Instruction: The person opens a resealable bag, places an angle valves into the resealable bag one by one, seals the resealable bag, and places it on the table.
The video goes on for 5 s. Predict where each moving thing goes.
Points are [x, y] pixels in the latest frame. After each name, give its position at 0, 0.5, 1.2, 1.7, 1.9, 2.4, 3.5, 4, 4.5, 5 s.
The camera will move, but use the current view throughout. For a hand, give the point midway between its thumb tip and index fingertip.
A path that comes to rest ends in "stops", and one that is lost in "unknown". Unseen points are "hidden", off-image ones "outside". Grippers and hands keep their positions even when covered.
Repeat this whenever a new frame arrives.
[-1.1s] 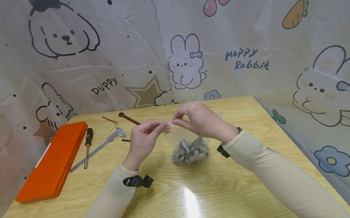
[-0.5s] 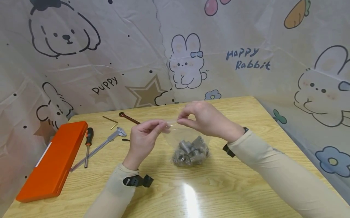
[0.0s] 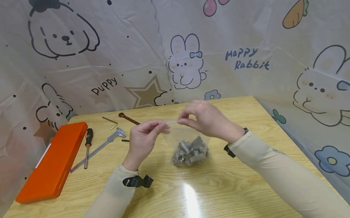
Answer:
clear resealable bag of metal valves: [189, 144] [188, 144] [188, 145] [188, 145] [188, 145] [189, 145] [193, 159] [201, 194] [197, 174] [192, 163]
left hand: [166, 124] [165, 124] [164, 124] [163, 123] [162, 123] [163, 123] [161, 136] [162, 165] [166, 137] [168, 127]
right hand: [180, 122] [187, 120] [193, 120] [203, 118] [208, 117] [214, 117] [225, 132] [237, 154] [218, 128] [209, 122]

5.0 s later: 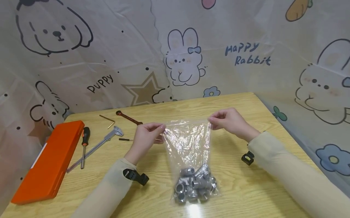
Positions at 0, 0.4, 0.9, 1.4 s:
clear resealable bag of metal valves: [190, 162] [190, 158] [190, 158] [188, 150]
left hand: [165, 126] [166, 125] [169, 139] [171, 137]
right hand: [208, 121] [203, 123] [202, 139] [199, 134]

